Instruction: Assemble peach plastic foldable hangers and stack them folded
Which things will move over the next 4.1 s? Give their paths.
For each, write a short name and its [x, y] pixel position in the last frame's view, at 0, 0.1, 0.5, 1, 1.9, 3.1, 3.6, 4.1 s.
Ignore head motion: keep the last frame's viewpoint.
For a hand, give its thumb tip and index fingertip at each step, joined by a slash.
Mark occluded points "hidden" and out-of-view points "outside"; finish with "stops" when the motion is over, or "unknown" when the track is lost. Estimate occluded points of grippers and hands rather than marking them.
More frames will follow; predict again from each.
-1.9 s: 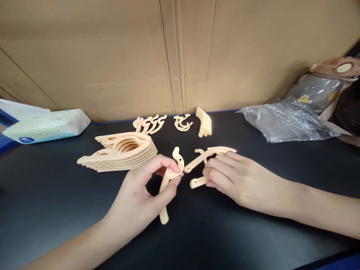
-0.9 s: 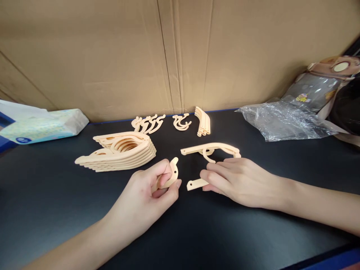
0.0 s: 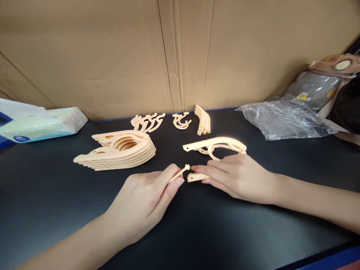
peach foldable hanger body with hook: [218, 152] [218, 152] [218, 151] [217, 154] [213, 160] [213, 163] [213, 162] [212, 159]
peach curved hanger clip: [175, 176] [176, 176] [182, 181] [181, 188] [183, 194] hidden hidden hidden
left hand: [177, 177]/[177, 186] [177, 176]/[179, 184] [180, 183]/[180, 196] [180, 194]/[179, 204] [191, 196]/[178, 202] [188, 195]/[176, 202] [192, 197]/[178, 204] [188, 198]/[179, 205]
right hand: [204, 179]/[195, 168] [204, 178]/[194, 168] [205, 180]/[194, 171] [205, 187]/[193, 178] [205, 193]/[194, 187] [203, 196]/[192, 187] [202, 194]/[195, 185] [200, 207]/[196, 185]

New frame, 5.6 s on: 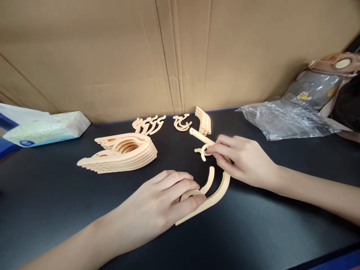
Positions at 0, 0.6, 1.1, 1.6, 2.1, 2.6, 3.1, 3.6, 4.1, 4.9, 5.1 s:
peach foldable hanger body with hook: [217, 180] [219, 181] [206, 177] [205, 178] [198, 186] [184, 192] [182, 194] [179, 193] [187, 187] [188, 182] [187, 174]
peach curved hanger clip: [187, 195] [189, 182] [191, 172] [192, 169] [188, 167] [182, 169] [188, 171] [188, 172] [188, 166] [189, 161] hidden
peach curved hanger clip: [203, 151] [203, 151] [203, 151] [203, 151] [203, 151] [203, 151] [203, 151] [212, 151] [217, 152] [213, 156] [211, 157]
left hand: [188, 199]/[203, 198] [192, 210]/[206, 202] [183, 176]/[186, 161] [185, 179]/[189, 161] [189, 182]/[187, 174] [177, 180]/[180, 170] [180, 176]/[185, 168] [177, 178]/[185, 174] [188, 191]/[194, 184] [192, 199]/[190, 200] [188, 188]/[185, 193]
right hand: [218, 153]/[208, 153] [217, 155]/[208, 156] [215, 170]/[208, 174] [213, 172]/[208, 176] [202, 193]/[201, 184] [203, 204]/[195, 176] [207, 190]/[213, 184] [209, 159]/[209, 156] [218, 155]/[219, 157] [212, 157]/[213, 162] [213, 157]/[217, 166]

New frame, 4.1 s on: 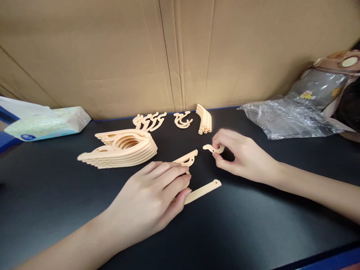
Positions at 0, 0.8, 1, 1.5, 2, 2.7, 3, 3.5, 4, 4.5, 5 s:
peach foldable hanger body with hook: [186, 184] [187, 179] [186, 171] [186, 170] [187, 170] [190, 171] [190, 172] [191, 174] stops
peach curved hanger clip: [217, 149] [212, 154] [211, 155] [213, 159] [216, 160] [218, 165] [218, 167] [218, 172] [219, 173] [223, 173] [224, 173]
left hand: [187, 187]/[193, 181] [190, 195]/[189, 196] [187, 184]/[184, 189] [185, 184]/[184, 189] [186, 184]/[184, 191] [186, 188]/[193, 185] [187, 189]/[196, 184] [187, 190]/[193, 189] stops
right hand: [218, 153]/[218, 154] [212, 154]/[213, 159] [212, 154]/[217, 164] [209, 160]/[221, 170] [205, 168]/[222, 173] [210, 170]/[222, 173] [211, 172]/[222, 173] [211, 177]/[224, 173] [210, 176]/[220, 170] [212, 175]/[222, 174] [211, 175]/[222, 176]

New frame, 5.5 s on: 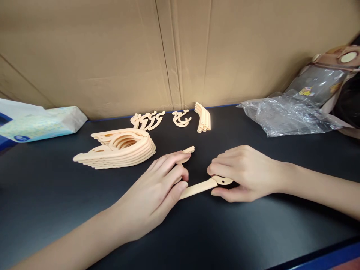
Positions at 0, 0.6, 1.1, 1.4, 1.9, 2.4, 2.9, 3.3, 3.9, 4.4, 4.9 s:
peach foldable hanger body with hook: [186, 178] [175, 181] [177, 185] [177, 185] [180, 185] [181, 183] [186, 183] [190, 183] [203, 186] [200, 183] [195, 184]
peach curved hanger clip: [184, 160] [182, 157] [185, 157] [185, 157] [187, 158] [188, 161] [188, 160] [189, 161] [192, 165] [181, 180] [178, 188]
peach curved hanger clip: [224, 180] [217, 173] [195, 180] [193, 184] [189, 199] [194, 193] [200, 175] [201, 169] [209, 169] [195, 165] [183, 171]
left hand: [185, 183]/[188, 190] [178, 174]/[181, 166] [178, 173]/[183, 168] [181, 174]/[183, 167] [183, 177]/[185, 169] [184, 181]/[185, 174] [171, 173]/[187, 171] [175, 174]/[190, 174] [178, 184]/[195, 170] [190, 198]/[195, 167] [195, 208]/[192, 157]
right hand: [211, 186]/[221, 180] [212, 193]/[209, 191] [214, 206]/[209, 205] [211, 217]/[213, 207] [212, 214]/[204, 221] [215, 198]/[204, 206] [214, 171]/[206, 181] [212, 170]/[208, 173] [209, 166]/[204, 163] [206, 186]/[209, 177] [207, 183]/[209, 168]

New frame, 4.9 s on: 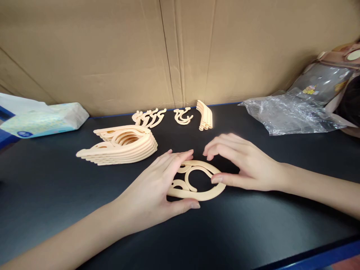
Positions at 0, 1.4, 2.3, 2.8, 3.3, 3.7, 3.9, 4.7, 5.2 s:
peach foldable hanger body with hook: [197, 180] [197, 170] [117, 130] [118, 136] stops
peach curved hanger clip: [180, 184] [179, 179] [96, 134] [97, 141] stops
peach curved hanger clip: [186, 168] [185, 160] [104, 123] [104, 130] stops
left hand: [197, 204]/[194, 154] [194, 190]/[191, 155] [110, 142]/[111, 107] [111, 147]/[116, 118] [111, 146]/[115, 119] [112, 147]/[116, 119] stops
right hand: [209, 180]/[211, 165] [209, 168]/[222, 173] [212, 147]/[212, 158] [211, 149]/[211, 159] stops

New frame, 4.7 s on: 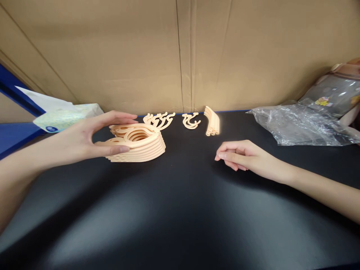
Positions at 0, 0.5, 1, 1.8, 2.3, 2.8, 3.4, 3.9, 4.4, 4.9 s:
left hand: [131, 146]/[134, 121] [131, 145]/[134, 121] [122, 152]/[128, 119] [120, 150]/[124, 120] [120, 150]/[123, 120] [121, 147]/[124, 119] [123, 149]/[125, 119] [120, 149]/[123, 119] [146, 141]/[143, 98] [202, 188]/[207, 161]
right hand: [218, 155]/[218, 164] [218, 154]/[218, 164] [218, 155]/[218, 165] [219, 156]/[218, 165] [218, 155]/[218, 165] [218, 156]/[219, 165] [218, 156]/[219, 165] [219, 156]/[219, 165] [218, 155]/[218, 165] [220, 141]/[221, 148]

